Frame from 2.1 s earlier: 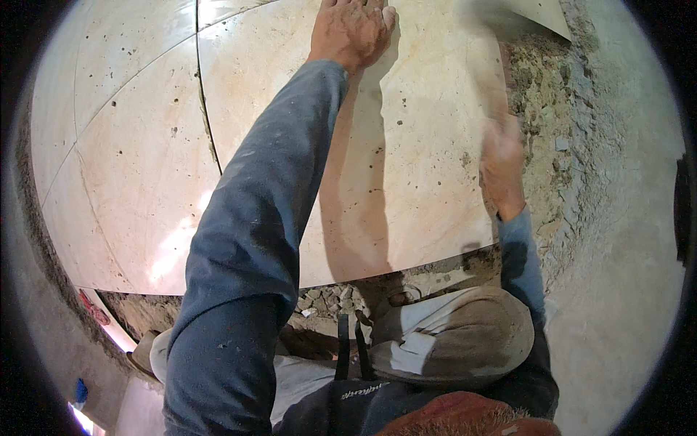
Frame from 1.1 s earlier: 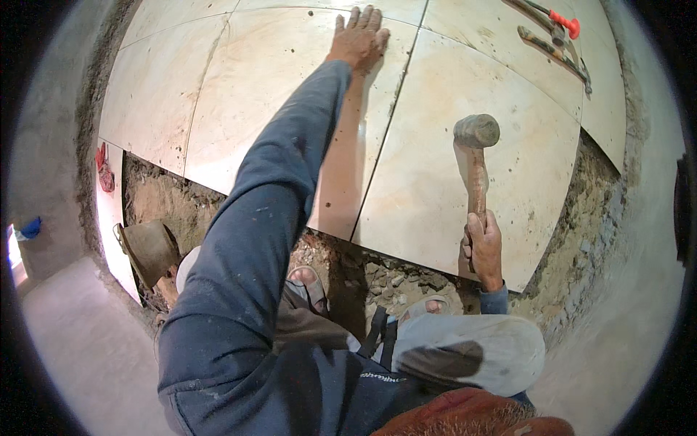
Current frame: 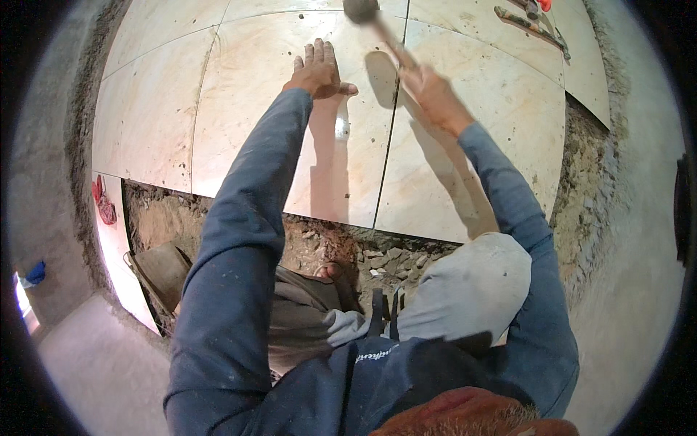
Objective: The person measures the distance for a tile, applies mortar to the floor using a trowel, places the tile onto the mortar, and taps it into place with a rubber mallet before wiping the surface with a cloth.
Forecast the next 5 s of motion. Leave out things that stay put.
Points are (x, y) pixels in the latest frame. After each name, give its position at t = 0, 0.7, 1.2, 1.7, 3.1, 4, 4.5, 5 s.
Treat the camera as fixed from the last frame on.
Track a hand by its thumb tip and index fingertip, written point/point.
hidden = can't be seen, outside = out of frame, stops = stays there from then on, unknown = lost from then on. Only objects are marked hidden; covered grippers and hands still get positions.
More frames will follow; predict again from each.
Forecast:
rubber mallet with wooden handle: (379, 31) (522, 68) (536, 74) (534, 73) hidden outside outside (534, 81)
left hand: (356, 94)/(326, 43) (355, 79)/(328, 44) (435, 16)/outside (366, 1)/outside (353, 5)/outside (358, 6)/outside (363, 4)/outside (357, 6)/outside
right hand: (402, 77)/(417, 84) (500, 106)/(506, 113) (506, 111)/(508, 117) (504, 109)/(506, 114) outside outside outside (533, 128)/(529, 143)

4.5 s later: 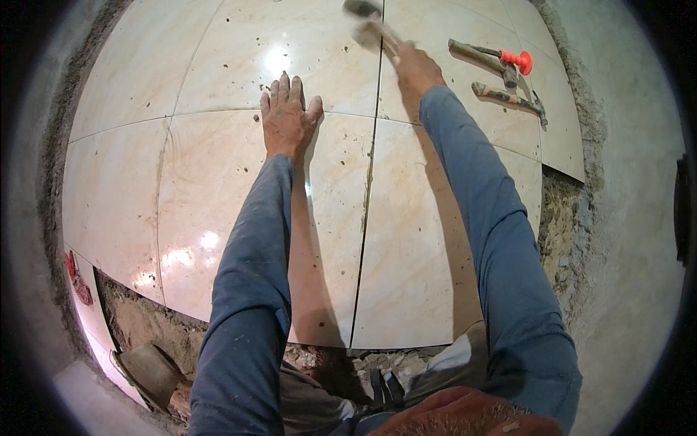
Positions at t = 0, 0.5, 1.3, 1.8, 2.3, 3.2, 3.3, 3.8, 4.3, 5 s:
rubber mallet with wooden handle: (379, 26) (507, 179) (486, 182) (490, 203) (511, 203) (488, 277) (483, 284) (469, 216) (562, 229) (426, 213)
left hand: (318, 100)/(294, 78) (311, 101)/(288, 79) (386, 180)/(350, 144) (393, 172)/(358, 138) (384, 207)/(361, 168) (377, 267)/(383, 209) (357, 279)/(356, 220) (369, 249)/(363, 243) (257, 377)/(203, 319) (148, 361)/(132, 347)
right hand: (394, 44)/(409, 42) (504, 234)/(499, 244) (482, 241)/(481, 240) (481, 262)/(486, 252) (491, 264)/(491, 258) (478, 327)/(481, 316) (472, 329)/(475, 317) (461, 260)/(463, 249) (545, 270)/(536, 272) (504, 248)/(496, 215)

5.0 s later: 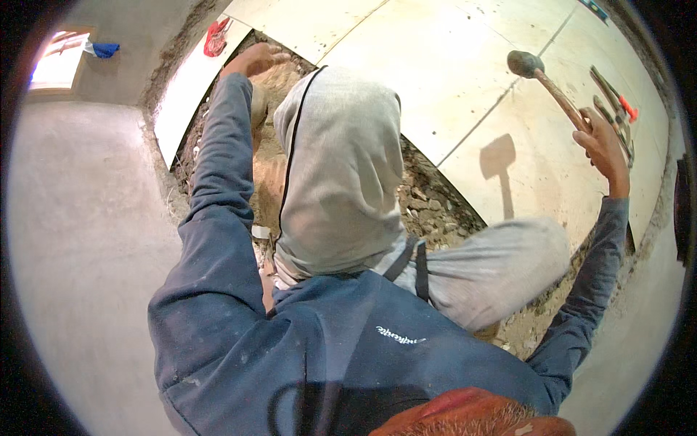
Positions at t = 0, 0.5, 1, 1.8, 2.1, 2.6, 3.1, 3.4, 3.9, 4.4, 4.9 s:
rubber mallet with wooden handle: (543, 78) (435, 20) outside (278, 41) (266, 46) (275, 48) outside outside outside outside (415, 55)
red cloth with red-and-white striped part: (216, 38) (216, 38) (216, 38) (216, 38) (216, 38) (216, 38) (216, 38) (216, 38) (218, 38) (223, 43) (245, 32)
left hand: (286, 56)/(276, 50) (365, 59)/(351, 42) (360, 44)/(349, 32) (303, 96)/(288, 88) (302, 93)/(290, 88) (304, 96)/(289, 89) (308, 100)/(297, 91) (234, 71)/(240, 62) (220, 54)/(215, 62) (237, 55)/(237, 45) (286, 27)/(288, 19)
right hand: (578, 135)/(579, 119) (467, 29)/(471, 23) outside (294, 23)/(300, 17) (269, 26)/(274, 24) (282, 26)/(285, 26) outside outside outside outside (416, 77)/(430, 83)

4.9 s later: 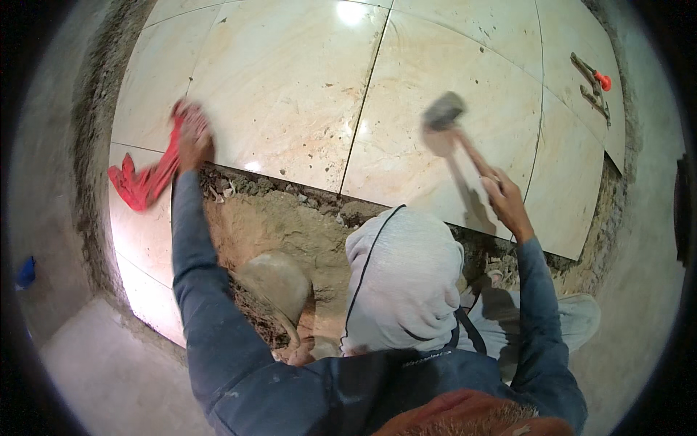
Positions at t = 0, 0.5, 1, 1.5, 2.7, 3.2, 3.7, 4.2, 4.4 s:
rubber mallet with wooden handle: (457, 134) (500, 110) hidden hidden (477, 60) (449, 37) (528, 104) (568, 147) (567, 146)
red cloth with red-and-white striped part: (161, 169) (290, 69) (279, 82) (295, 76) (299, 74) (294, 70) (293, 74) (313, 60) (375, 32)
left hand: (208, 127)/(203, 113) (287, 59)/(262, 53) (276, 75)/(239, 63) (284, 75)/(243, 60) (414, 103)/(383, 65) (408, 104)/(378, 64) (353, 64)/(337, 45) (325, 40)/(286, 32) (420, 25)/(387, 2)
right hand: (487, 178)/(488, 168) (516, 148)/(522, 144) outside outside (483, 115)/(491, 113) (468, 94)/(474, 84) (518, 148)/(517, 140) (556, 170)/(564, 166) (555, 172)/(565, 166)

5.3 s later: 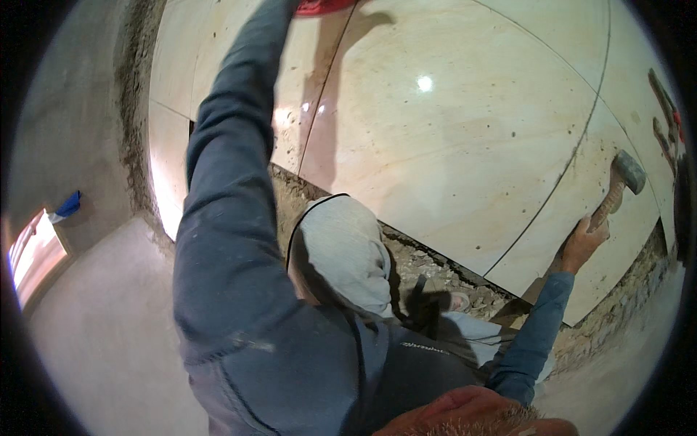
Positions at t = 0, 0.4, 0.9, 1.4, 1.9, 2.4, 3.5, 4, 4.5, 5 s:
rubber mallet with wooden handle: (616, 191) (617, 185) (624, 182) (323, 114) (286, 136) (417, 103) (417, 101) (427, 111) (415, 106) (412, 110)
red cloth with red-and-white striped part: (323, 5) (327, 62) (287, 167) (441, 124) (598, 231) (617, 151) (513, 230) (570, 340) (530, 58) (640, 207)
left hand: outside (342, 101)/(337, 77) (252, 148)/(264, 140) (338, 135)/(359, 134) (307, 148)/(299, 139) (428, 100)/(423, 90) (425, 97)/(423, 83) (437, 113)/(437, 97) (419, 105)/(410, 97) (420, 109)/(409, 96)
right hand: (588, 215)/(603, 213) (590, 211)/(601, 209) (598, 208)/(611, 208) (357, 184)/(358, 163) (609, 229)/(616, 223) (643, 114)/(651, 101) (474, 231)/(496, 216) (594, 339)/(597, 344) (488, 34)/(493, 22) (638, 194)/(652, 198)

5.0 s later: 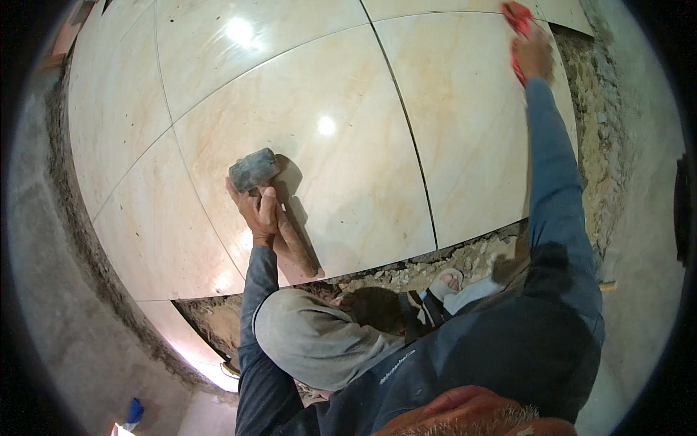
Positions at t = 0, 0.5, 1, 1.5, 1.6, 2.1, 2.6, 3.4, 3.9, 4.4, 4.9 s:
rubber mallet with wooden handle: (267, 194) (269, 197) (270, 188) (270, 178) (269, 179) (263, 179) (268, 186) (260, 197) (260, 202) (265, 199) (271, 191)
red cloth with red-and-white striped part: (521, 39) (518, 46) (391, 91) (426, 300) (425, 282) (537, 170) (409, 133) (409, 15) (542, 72) (485, 103) (487, 102)
left hand: (266, 192)/(261, 184) (267, 191)/(267, 189) (270, 183)/(262, 168) (276, 176)/(270, 171) (276, 175)/(271, 169) (269, 171)/(266, 161) (269, 179)/(264, 172) (260, 192)/(257, 190) (273, 182)/(266, 176) (265, 193)/(260, 186) (272, 185)/(270, 178)
right hand: (506, 33)/(520, 19) (508, 61)/(522, 47) (407, 108)/(409, 81) (436, 290)/(438, 273) (448, 269)/(454, 251) (518, 142)/(524, 132) (400, 145)/(395, 123) (414, 31)/(409, 14) (574, 61)/(580, 56) (481, 139)/(489, 113) (491, 127)/(492, 104)

